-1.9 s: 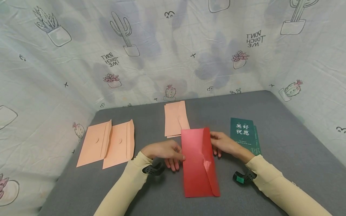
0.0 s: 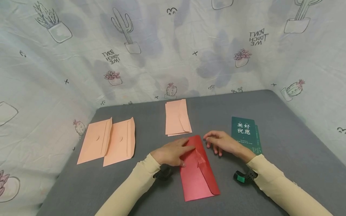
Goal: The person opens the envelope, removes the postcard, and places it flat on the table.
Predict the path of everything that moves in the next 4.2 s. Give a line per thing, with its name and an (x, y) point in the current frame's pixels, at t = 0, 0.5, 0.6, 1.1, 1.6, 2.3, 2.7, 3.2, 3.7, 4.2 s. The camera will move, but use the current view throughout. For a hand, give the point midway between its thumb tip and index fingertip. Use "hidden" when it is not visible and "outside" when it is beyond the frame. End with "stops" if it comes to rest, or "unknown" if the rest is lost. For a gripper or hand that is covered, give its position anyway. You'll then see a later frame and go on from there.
right hand: (204, 140) (202, 141) (200, 143) (193, 158) (194, 157) (205, 150) (204, 149) (203, 148) stops

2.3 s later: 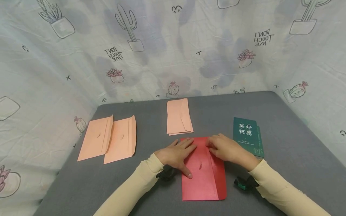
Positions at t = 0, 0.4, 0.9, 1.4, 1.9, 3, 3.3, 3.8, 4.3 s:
right hand: (207, 150) (205, 149) (205, 148) (204, 149) (202, 148) (202, 150) (201, 148) stops

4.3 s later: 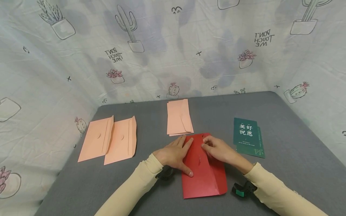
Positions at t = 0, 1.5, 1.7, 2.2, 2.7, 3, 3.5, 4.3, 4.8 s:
blue postcard: hidden (210, 161) (210, 160) (210, 160) (210, 159) (211, 157) (212, 156) (214, 153) (216, 152)
right hand: (200, 147) (202, 145) (203, 142) (203, 143) (204, 143) (206, 141) (208, 139) (211, 137) (213, 135)

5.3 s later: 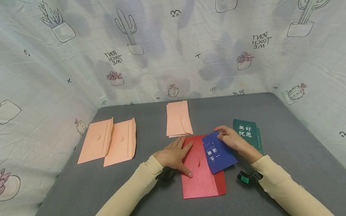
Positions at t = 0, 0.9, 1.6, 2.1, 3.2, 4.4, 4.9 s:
blue postcard: (218, 152) (221, 150) (220, 151) (221, 149) (217, 142) (226, 131) (230, 129)
right hand: (215, 134) (217, 134) (218, 134) (219, 132) (219, 125) (231, 117) (235, 115)

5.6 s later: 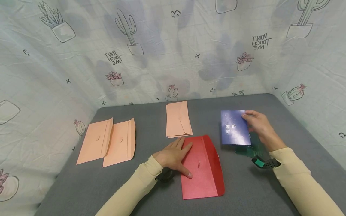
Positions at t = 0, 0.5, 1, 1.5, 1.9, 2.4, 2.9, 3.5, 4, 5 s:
blue postcard: (235, 127) (239, 127) (242, 128) (243, 129) (243, 130) (243, 131) stops
right hand: (242, 114) (247, 114) (250, 116) (251, 117) (251, 119) (251, 120) (250, 121) (249, 121) (250, 122) (250, 117)

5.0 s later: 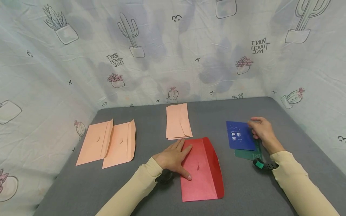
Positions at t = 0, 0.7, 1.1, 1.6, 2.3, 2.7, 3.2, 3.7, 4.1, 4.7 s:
red envelope: (196, 169) (196, 169) (196, 169) (196, 169) (196, 169) (196, 169) (196, 168) (197, 167) (199, 165) (197, 160)
right hand: (249, 120) (231, 121) (223, 126) (215, 133) (212, 137) (210, 140) (207, 143) (208, 146) (210, 144) (211, 140)

